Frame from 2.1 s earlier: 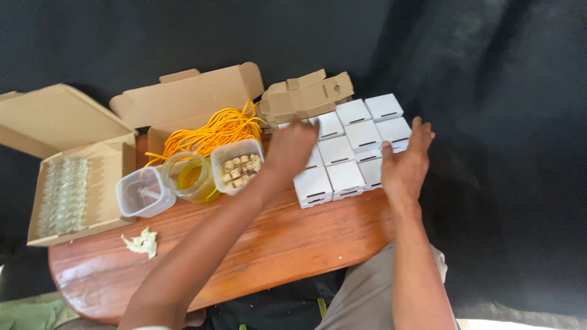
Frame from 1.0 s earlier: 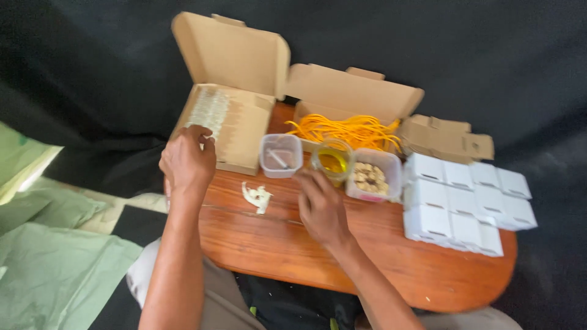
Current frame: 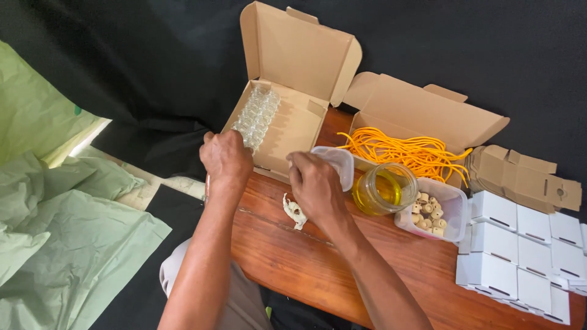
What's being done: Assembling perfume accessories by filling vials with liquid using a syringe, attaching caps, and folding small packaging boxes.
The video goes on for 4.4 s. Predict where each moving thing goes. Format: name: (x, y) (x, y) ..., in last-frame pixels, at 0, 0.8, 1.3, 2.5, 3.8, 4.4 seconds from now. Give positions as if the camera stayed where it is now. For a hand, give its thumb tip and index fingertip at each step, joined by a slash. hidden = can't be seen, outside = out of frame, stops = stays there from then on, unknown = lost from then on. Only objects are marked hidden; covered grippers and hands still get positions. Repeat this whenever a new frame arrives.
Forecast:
crumpled white tissue: (294, 212) (292, 207) (292, 206) (386, 274) (401, 264) (386, 268)
left hand: (249, 152)/(238, 150) (275, 96)/(263, 98) (272, 90)/(264, 93) (385, 267)/(386, 277) (397, 280)/(404, 269) (385, 264)/(396, 254)
right hand: (293, 167)/(284, 162) (296, 218)/(293, 208) (297, 216)/(294, 205) (395, 290)/(394, 290) (416, 277)/(414, 270) (406, 284)/(404, 278)

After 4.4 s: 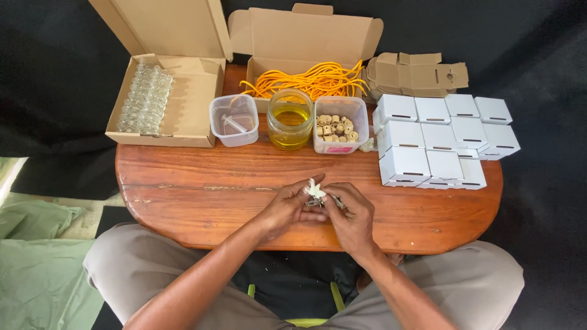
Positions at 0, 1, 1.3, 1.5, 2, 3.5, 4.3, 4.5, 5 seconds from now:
crumpled white tissue: (315, 192) (323, 185) (322, 182) (311, 194) (312, 171) (193, 190) stops
small clear glass vial: (315, 202) (318, 200) (312, 193) (313, 182) (297, 176) (289, 163) (282, 163) stops
plastic syringe: (235, 125) (235, 125) (235, 125) (235, 125) (235, 125) (278, 85) hidden hidden hidden
left hand: (310, 186)/(323, 178) (313, 191)/(325, 193) (307, 183)/(320, 181) (307, 182)/(320, 181) (298, 167)/(305, 159) (294, 171)/(283, 153) (288, 116)/(297, 108) (286, 115)/(292, 108) (282, 114)/(282, 113)
right hand: (327, 193)/(322, 188) (337, 190)/(333, 186) (335, 188)/(331, 183) (325, 195)/(321, 192) (320, 176)/(319, 166) (285, 89)/(280, 65) (308, 108)/(307, 110) (304, 106)/(308, 113) (306, 115)/(312, 114)

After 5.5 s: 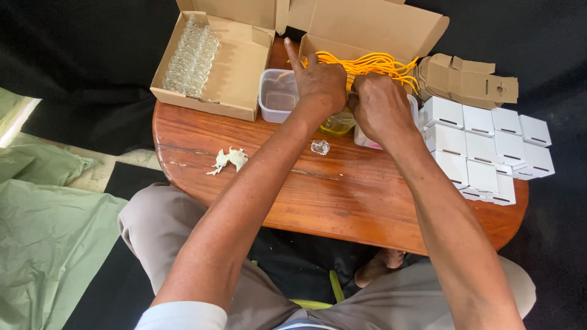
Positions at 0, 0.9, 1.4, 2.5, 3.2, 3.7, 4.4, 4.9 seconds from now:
small clear glass vial: (320, 147) (320, 147) (320, 147) (320, 147) (318, 146) (345, 182) (350, 185) (350, 185)
plastic syringe: hidden (361, 89) (367, 77) (387, 125) (383, 147) (396, 152) (386, 156) (385, 157)
left hand: (333, 92)/(332, 91) (347, 100)/(334, 93) (356, 91)/(354, 78) (336, 170)/(346, 151) (332, 151)/(319, 144) (347, 191)/(350, 179) (354, 193)/(354, 184) (353, 193)/(354, 184)
right hand: (354, 100)/(365, 102) (378, 86)/(377, 79) (360, 91)/(363, 84) (390, 119)/(427, 90) (387, 144)/(411, 119) (393, 153)/(437, 123) (385, 158)/(424, 127) (383, 158)/(422, 126)

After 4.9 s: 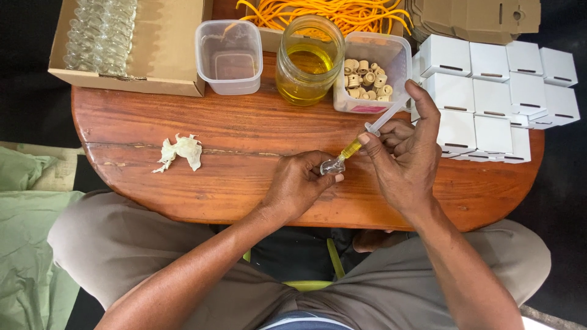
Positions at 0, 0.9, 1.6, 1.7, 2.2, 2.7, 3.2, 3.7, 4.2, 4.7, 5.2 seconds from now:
small clear glass vial: (332, 166) (333, 167) (333, 167) (333, 167) (333, 167) (333, 167) (333, 168) (333, 167) (333, 168) (327, 134) (322, 129)
plastic syringe: (371, 130) (371, 134) (370, 135) (370, 134) (369, 135) (369, 135) (369, 136) (369, 136) (369, 136) (362, 96) (351, 91)
left hand: (336, 176)/(336, 164) (343, 173)/(337, 166) (342, 173)/(339, 166) (342, 174)/(338, 167) (342, 174)/(338, 165) (341, 173)/(338, 166) (342, 174)/(340, 165) (342, 174)/(340, 164) (342, 174)/(339, 165) (336, 141)/(327, 140) (331, 136)/(329, 123)
right hand: (367, 133)/(416, 86) (361, 136)/(408, 89) (361, 136)/(404, 90) (361, 136)/(404, 90) (362, 136)/(405, 90) (361, 136)/(405, 91) (362, 136)/(403, 92) (361, 137)/(403, 92) (361, 137)/(403, 93) (352, 98)/(398, 48) (343, 93)/(384, 46)

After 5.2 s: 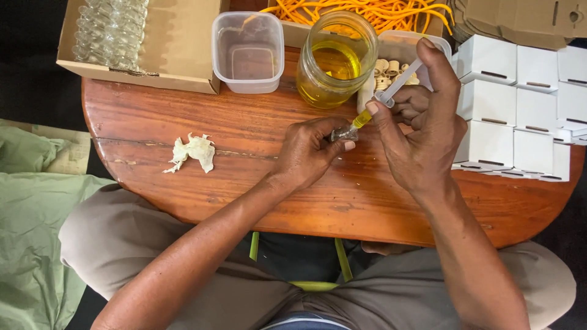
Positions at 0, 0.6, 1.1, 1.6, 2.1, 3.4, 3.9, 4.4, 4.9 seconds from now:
right hand: (373, 100)/(428, 52) (375, 102)/(426, 53) (374, 103)/(427, 53) (374, 103)/(427, 52) (375, 104)/(425, 55) (375, 105)/(423, 58) (373, 105)/(421, 60) stops

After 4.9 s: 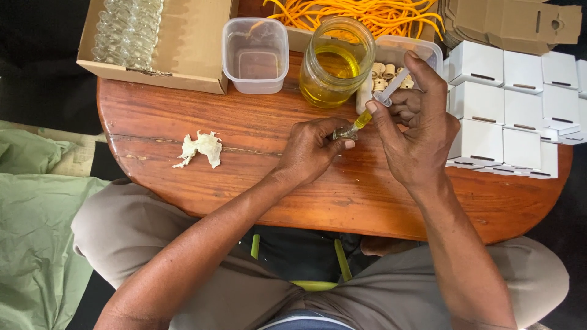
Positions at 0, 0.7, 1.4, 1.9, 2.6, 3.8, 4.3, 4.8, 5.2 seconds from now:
right hand: (373, 100)/(411, 59) (374, 101)/(410, 60) (375, 100)/(409, 63) (373, 101)/(409, 63) (374, 102)/(408, 63) (374, 101)/(408, 65) (374, 101)/(406, 67) stops

